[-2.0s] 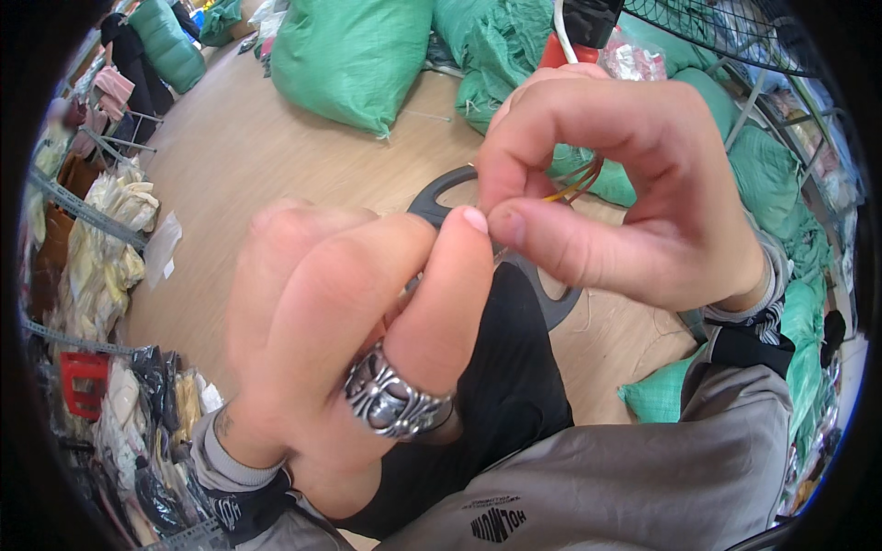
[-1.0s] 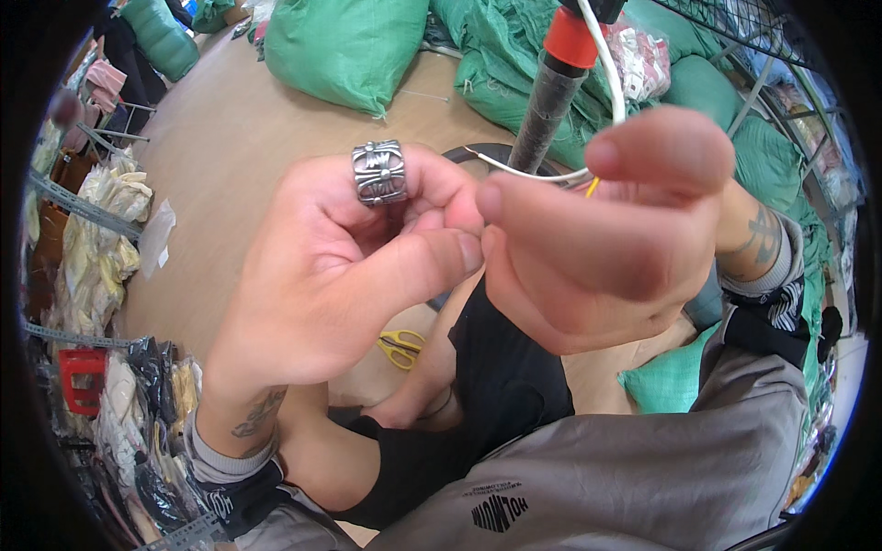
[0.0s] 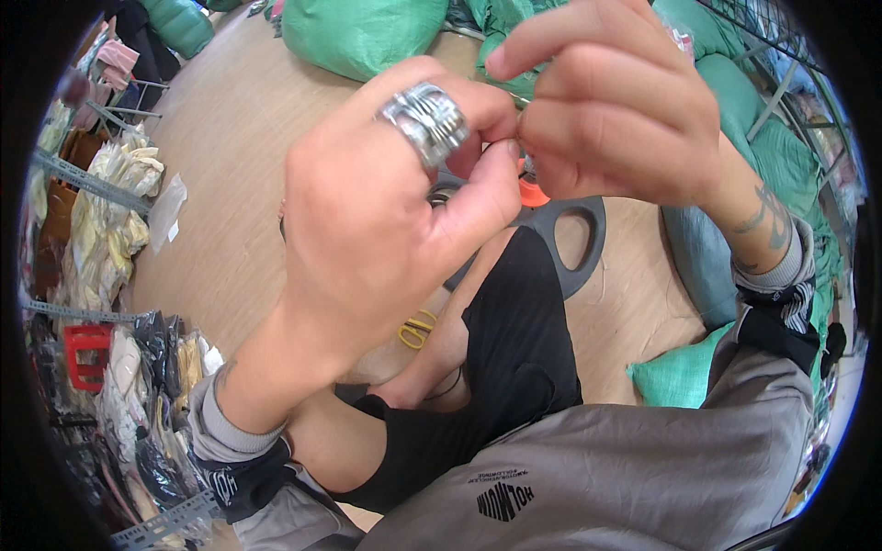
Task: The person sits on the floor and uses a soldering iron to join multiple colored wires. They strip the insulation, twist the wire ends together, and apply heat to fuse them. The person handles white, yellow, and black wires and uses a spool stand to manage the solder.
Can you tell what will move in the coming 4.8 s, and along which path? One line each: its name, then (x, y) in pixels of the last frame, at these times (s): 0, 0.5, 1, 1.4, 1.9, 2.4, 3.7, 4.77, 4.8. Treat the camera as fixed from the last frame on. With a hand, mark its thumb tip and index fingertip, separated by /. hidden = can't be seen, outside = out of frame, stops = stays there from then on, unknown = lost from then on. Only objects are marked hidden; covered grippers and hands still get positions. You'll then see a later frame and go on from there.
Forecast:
black power cord: (438, 200) (442, 227) (498, 199) (522, 212) (479, 220) (450, 223) (448, 208) (379, 286) (385, 280)
white fan cable with colored wires: (522, 102) (496, 128) (552, 196) (551, 213) (535, 209) (601, 93) (573, 117) (472, 10) (472, 10)
left hand: (483, 147)/(501, 124) (468, 138)/(468, 134) (485, 238)/(464, 174) (505, 241)/(493, 196) (501, 216)/(493, 190) (452, 140)/(452, 128) (486, 220)/(479, 206) (415, 140)/(415, 140) (402, 136)/(402, 137)
right hand: (502, 97)/(539, 108) (523, 141)/(512, 104) (579, 163)/(587, 146) (587, 180)/(598, 161) (554, 185)/(560, 142) (680, 122)/(660, 125) (528, 180)/(508, 163) (587, 105)/(598, 105) (585, 99)/(598, 100)

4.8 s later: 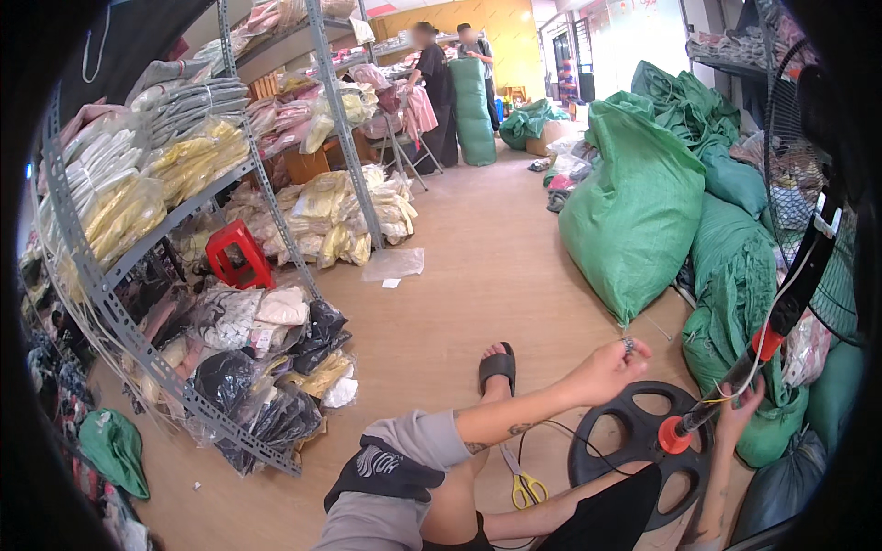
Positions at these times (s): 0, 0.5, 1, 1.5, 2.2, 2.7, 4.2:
black power cord: (579, 437) (566, 424) (552, 403) (535, 400) (526, 404) (532, 413) (501, 446)
left hand: (645, 364)/(641, 363) (583, 378)/(580, 379) (576, 377)/(569, 379) (555, 381)/(551, 384) (559, 389)/(556, 390) (533, 408)/(529, 401) (520, 414)/(526, 415)
right hand: (737, 381)/(744, 383) (706, 382)/(715, 379) (682, 329)/(683, 334) (649, 430)/(652, 428) (525, 461)/(516, 459) (522, 466)/(513, 458) (457, 481)/(460, 489)

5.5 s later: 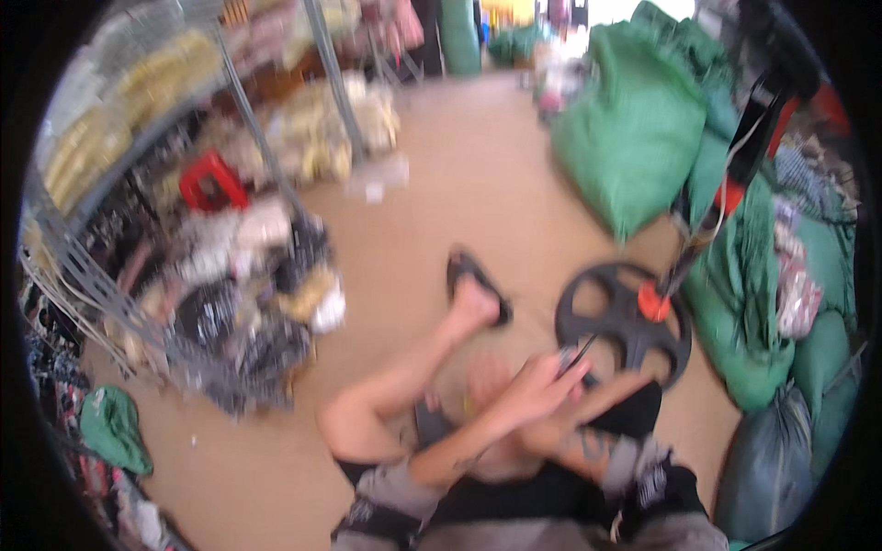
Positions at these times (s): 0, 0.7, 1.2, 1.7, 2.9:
black power cord: (579, 353) (539, 356) (626, 448) (644, 405) (495, 479)
left hand: (586, 363)/(585, 374) (467, 388)/(475, 385) (651, 397)/(650, 381) (645, 397)/(645, 385) (372, 462)/(368, 457)
right hand: (470, 426)/(464, 414) (498, 368)/(493, 362) (555, 467)/(547, 460) (586, 448)/(587, 440) (660, 434)/(673, 446)

